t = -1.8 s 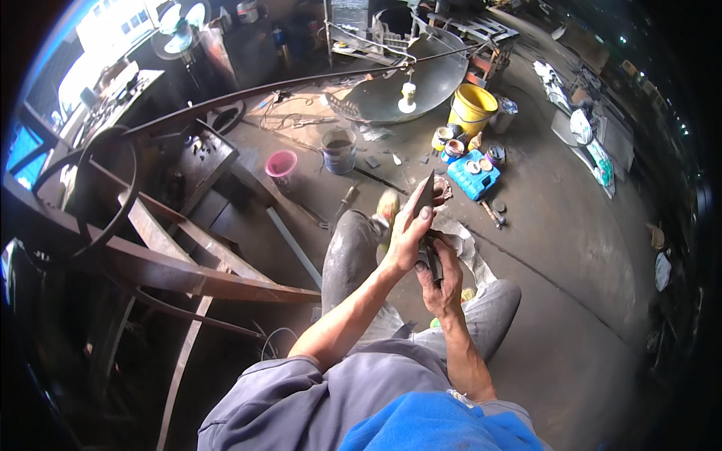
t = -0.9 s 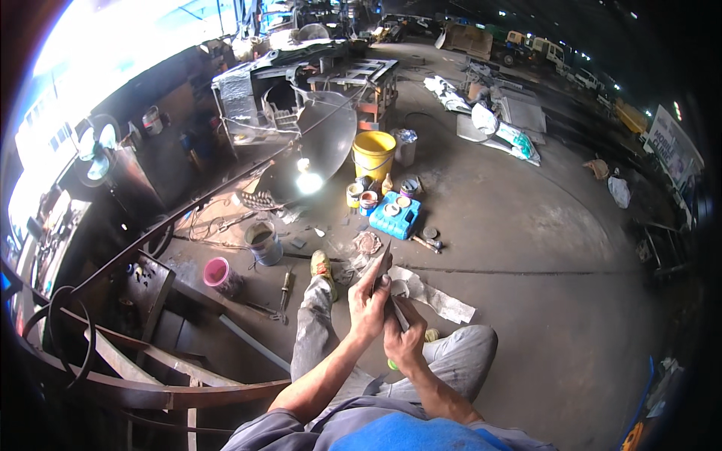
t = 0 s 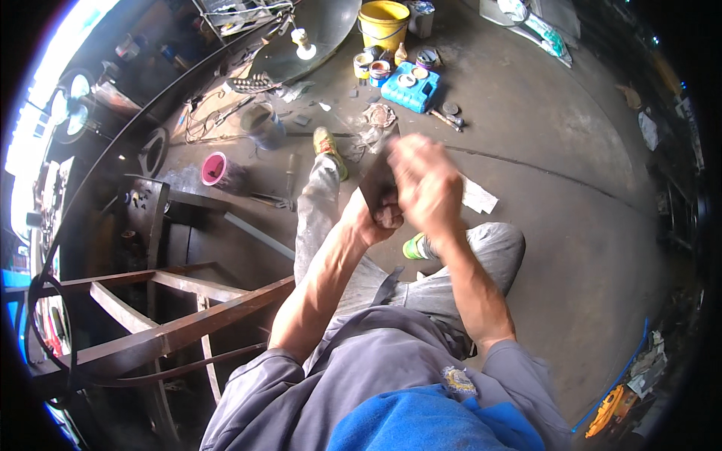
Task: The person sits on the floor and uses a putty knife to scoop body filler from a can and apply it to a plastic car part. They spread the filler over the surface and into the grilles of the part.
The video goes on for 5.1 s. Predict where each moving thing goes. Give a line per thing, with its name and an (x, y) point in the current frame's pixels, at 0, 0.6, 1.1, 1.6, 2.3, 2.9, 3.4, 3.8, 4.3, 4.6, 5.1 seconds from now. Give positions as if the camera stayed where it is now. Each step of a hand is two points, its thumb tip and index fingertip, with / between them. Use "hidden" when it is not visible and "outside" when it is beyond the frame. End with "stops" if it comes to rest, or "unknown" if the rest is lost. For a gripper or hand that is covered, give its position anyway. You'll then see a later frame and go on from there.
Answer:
larger square metal scraper plate: (378, 178) (364, 144) (448, 201) (402, 144) (415, 182) (401, 178) (383, 161) (405, 190) (355, 173) (249, 207) (282, 207)
smaller square metal scraper plate: (404, 169) (451, 184) (460, 159) (475, 201) (441, 176) (473, 160) (366, 220) (441, 175) (511, 180) (548, 273) (521, 257)
left hand: (384, 156)/(403, 174) (359, 138)/(351, 127) (440, 187)/(430, 169) (398, 132)/(388, 129) (412, 191)/(414, 155) (391, 170)/(399, 163) (404, 172)/(419, 183) (407, 170)/(419, 183) (330, 156)/(325, 147) (230, 204)/(230, 195) (266, 202)/(267, 194)
right hand: (396, 166)/(395, 143) (466, 168)/(471, 151) (466, 143)/(420, 126) (467, 209)/(467, 187) (432, 179)/(432, 163) (455, 172)/(456, 155) (377, 231)/(365, 202) (444, 152)/(449, 147) (512, 183)/(514, 168) (561, 264)/(571, 255) (538, 248)/(548, 237)

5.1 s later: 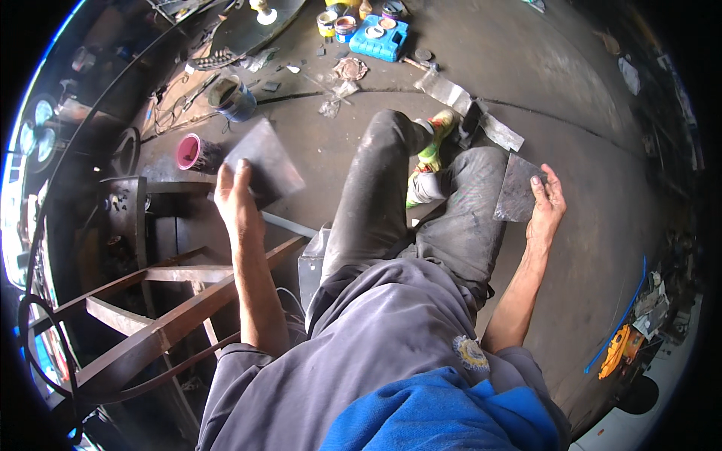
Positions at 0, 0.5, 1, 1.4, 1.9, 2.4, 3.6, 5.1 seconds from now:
larger square metal scraper plate: (262, 166) (296, 162) (301, 144) (340, 142) (288, 96) (318, 60) (305, 40) (326, 20)
smaller square metal scraper plate: (519, 189) (508, 244) (323, 192) (347, 120) (487, 148) (373, 45) (374, 29) (354, 26)
thin metal scooping stick: hidden hidden hidden hidden hidden (369, 30) (355, 21) (337, 16)
left hand: (243, 163)/(244, 155) (284, 162)/(280, 154) (288, 149)/(300, 118) (343, 146)/(332, 124) (280, 94)/(282, 96) (311, 60)/(312, 62) (300, 40)/(301, 40) (317, 17)/(324, 16)
right hand: (535, 179)/(544, 167) (523, 227)/(526, 227) (324, 192)/(314, 165) (354, 130)/(352, 120) (484, 136)/(487, 134) (371, 35)/(370, 37) (360, 15)/(362, 17) (349, 18)/(347, 14)

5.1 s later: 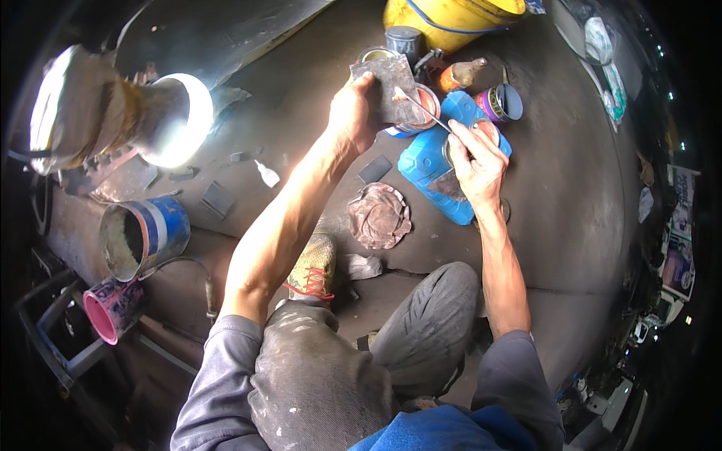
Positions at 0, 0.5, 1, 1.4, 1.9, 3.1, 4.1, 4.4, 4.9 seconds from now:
larger square metal scraper plate: (386, 90) (344, 100) (320, 108) (305, 100) (286, 113) (291, 167) (288, 118) (285, 116) (305, 92)
smaller square metal scraper plate: (453, 180) (441, 183) (427, 186) (394, 211) (386, 221) (386, 213) (422, 130) (415, 101) (455, 94)
thin metal scooping stick: (425, 110) (386, 114) (407, 116) (379, 127) (372, 124) (340, 140) (399, 75) (389, 65) (404, 56)
left hand: (369, 73)/(385, 74) (327, 82)/(338, 79) (302, 99)/(313, 95) (276, 105)/(291, 95) (255, 112)/(267, 101) (263, 166)/(277, 155) (264, 121)/(273, 116) (260, 120)/(270, 114) (285, 87)/(291, 82)
right hand: (451, 138)/(455, 124) (410, 140)/(399, 122) (427, 133)/(422, 120) (386, 149)/(386, 133) (380, 148)/(375, 133) (364, 166)/(363, 146) (415, 80)/(415, 73) (393, 63)/(393, 59) (431, 52)/(428, 48)

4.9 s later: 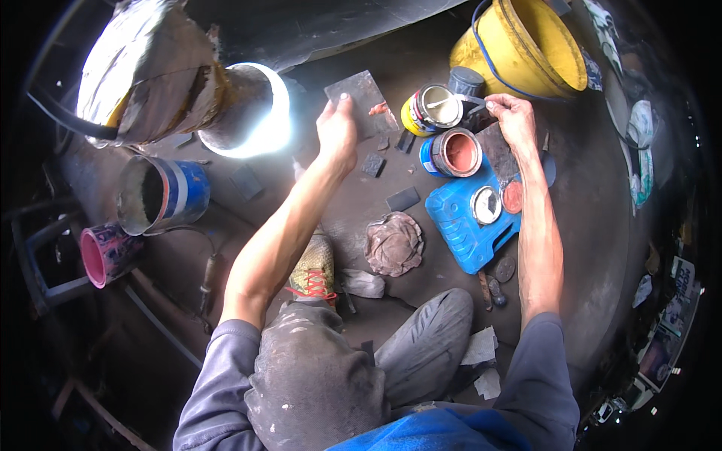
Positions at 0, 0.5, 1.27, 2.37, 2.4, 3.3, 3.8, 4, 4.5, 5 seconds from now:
larger square metal scraper plate: (361, 106) (434, 107) (348, 112) (406, 113) (404, 113) (321, 157) (120, 319) (176, 345) (419, 361) (416, 414)
smaller square metal scraper plate: (499, 150) (518, 170) (464, 147) hidden hidden (475, 190) (421, 315) (435, 317) (515, 384) (423, 400)
thin metal scooping stick: (463, 99) (475, 100) (448, 103) (446, 119) (444, 119) (477, 134) hidden hidden hidden hidden
left hand: (344, 96)/(351, 92) (416, 82)/(431, 83) (331, 101)/(340, 100) (386, 93)/(402, 94) (383, 92)/(399, 94) (289, 148)/(308, 147) (103, 328)/(113, 312) (147, 363)/(160, 338) (381, 392)/(411, 306) (415, 430)/(450, 381)
right hand: (488, 103)/(486, 99) (502, 109)/(497, 99) (454, 105)/(455, 101) (481, 142)/(471, 131) (481, 143)/(471, 132) (480, 139)/(494, 139) (426, 303)/(449, 294) (429, 327)/(458, 308) (493, 382)/(522, 373) (423, 398)/(427, 404)

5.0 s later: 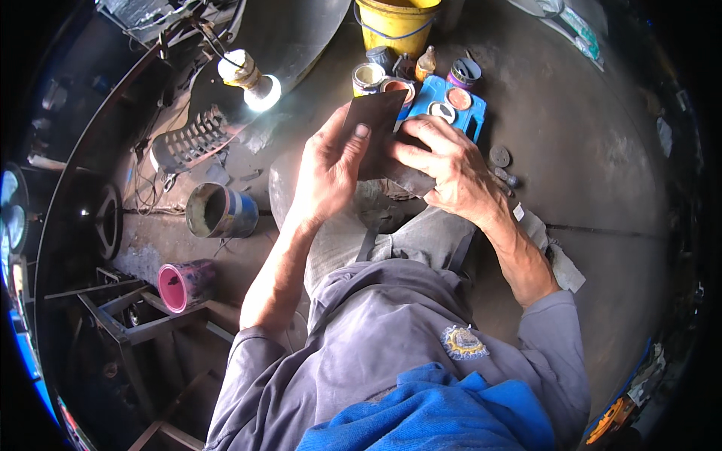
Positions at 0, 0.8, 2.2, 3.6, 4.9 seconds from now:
larger square metal scraper plate: (372, 132) (417, 130) (398, 116) (394, 122) (371, 92)
smaller square metal scraper plate: (408, 167) (472, 151) (434, 159) (456, 125) (430, 106)
left hand: (367, 127)/(366, 102) (400, 128)/(399, 106) (395, 122)/(388, 94) (383, 122)/(380, 100) (369, 103)/(356, 72)
right hand: (423, 184)/(394, 147) (470, 165)/(460, 143) (439, 174)/(419, 147) (460, 156)/(443, 125) (460, 134)/(426, 107)

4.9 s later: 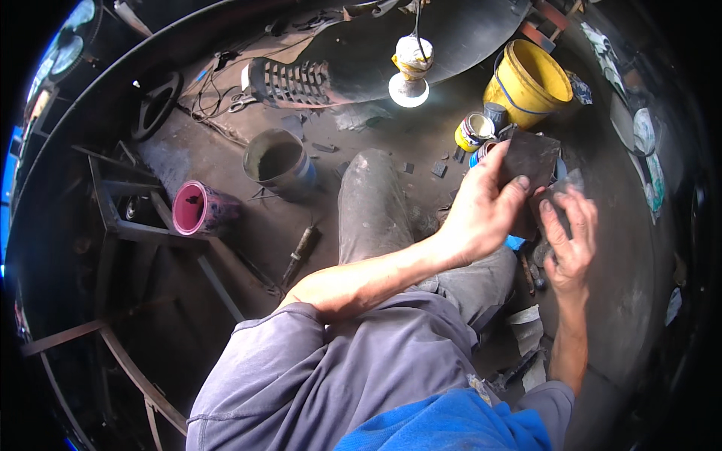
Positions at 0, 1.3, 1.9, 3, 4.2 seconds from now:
larger square metal scraper plate: (528, 169) (509, 173) (521, 171) (524, 178) (538, 182)
smaller square metal scraper plate: (553, 205) (556, 215) (553, 223) (552, 219) (584, 208)
left hand: (524, 178)/(523, 143) (508, 175)/(504, 149) (525, 182)/(519, 146) (520, 178)/(519, 154) (539, 193)/(540, 157)
right hand: (558, 239)/(553, 206) (549, 245)/(545, 212) (542, 245)/(546, 218) (541, 236)/(555, 205) (566, 237)/(576, 206)

